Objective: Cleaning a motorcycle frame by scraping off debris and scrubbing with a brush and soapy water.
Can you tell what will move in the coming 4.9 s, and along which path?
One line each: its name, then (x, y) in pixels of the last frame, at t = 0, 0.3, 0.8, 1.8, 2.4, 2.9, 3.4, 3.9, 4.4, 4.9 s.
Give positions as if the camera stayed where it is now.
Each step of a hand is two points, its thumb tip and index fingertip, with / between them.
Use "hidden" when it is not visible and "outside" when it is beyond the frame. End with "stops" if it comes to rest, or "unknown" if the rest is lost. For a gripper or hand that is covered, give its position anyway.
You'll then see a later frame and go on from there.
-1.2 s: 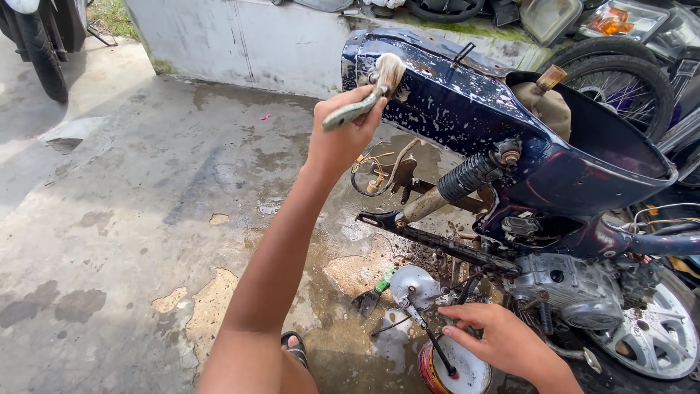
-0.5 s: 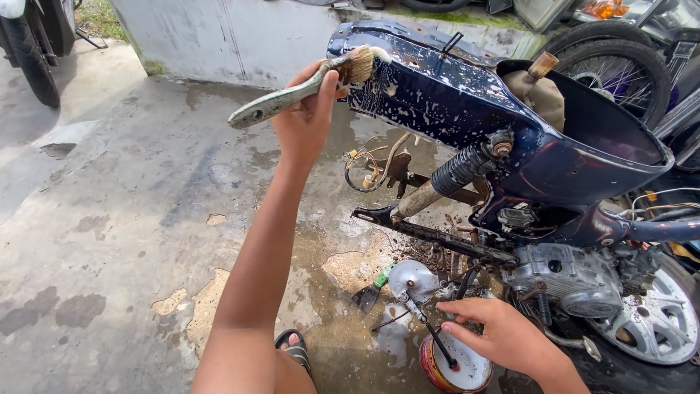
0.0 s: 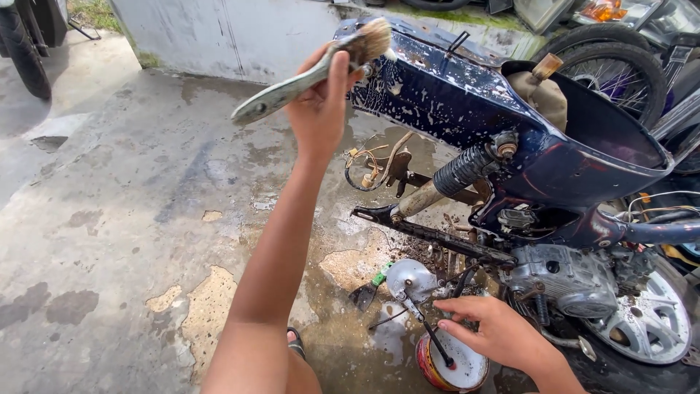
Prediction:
wide paintbrush with gray-green handle: (317, 72) (282, 79) (286, 87) (326, 82) (343, 90) (400, 92) (516, 306) (541, 354) (544, 381) (524, 378)
left hand: (345, 64)/(341, 47) (301, 65)/(296, 53) (311, 74)/(304, 60) (352, 72)/(350, 59) (366, 89)/(361, 77) (430, 90)/(435, 82) (474, 279)/(484, 281) (468, 334)/(462, 312) (433, 349)/(408, 342) (439, 334)/(431, 339)
right hand: (444, 326)/(430, 303) (446, 327)/(434, 304) (445, 324)/(431, 301) (446, 324)/(432, 299) (464, 336)/(449, 311) (468, 338)/(453, 314) (487, 325)/(509, 266) (536, 347)/(526, 340) (544, 374)/(534, 369) (519, 371)/(510, 364)

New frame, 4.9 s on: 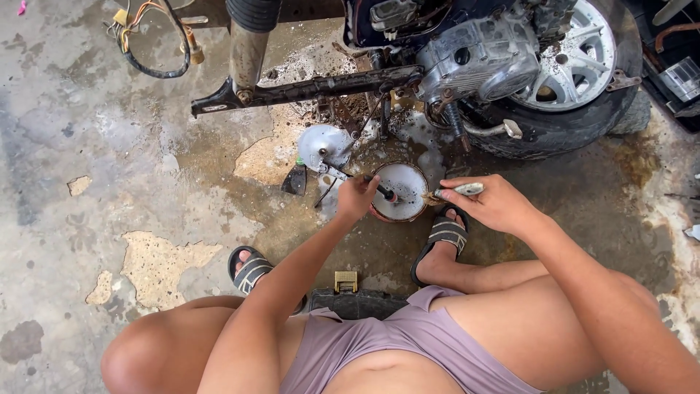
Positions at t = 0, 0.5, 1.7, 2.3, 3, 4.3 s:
wide paintbrush with gray-green handle: (453, 193) (410, 179) (427, 182) (416, 152) (370, 188) (378, 177)
thin black brush with red band: (382, 190) (301, 193) (320, 227) (320, 227) (320, 227) hidden
small red bucket of soapy water: (399, 193) (399, 193) (395, 190) (379, 186) (359, 198) (353, 202)
left hand: (378, 179)/(374, 185) (308, 173)/(302, 177) (426, 206)/(430, 207) (379, 213)/(382, 213) (353, 240)/(357, 240) (376, 248)/(356, 257)
right hand: (447, 190)/(439, 185) (408, 172)/(412, 174) (421, 176)/(419, 180) (414, 144)/(412, 146) (364, 189)/(372, 189) (372, 169)/(373, 174)

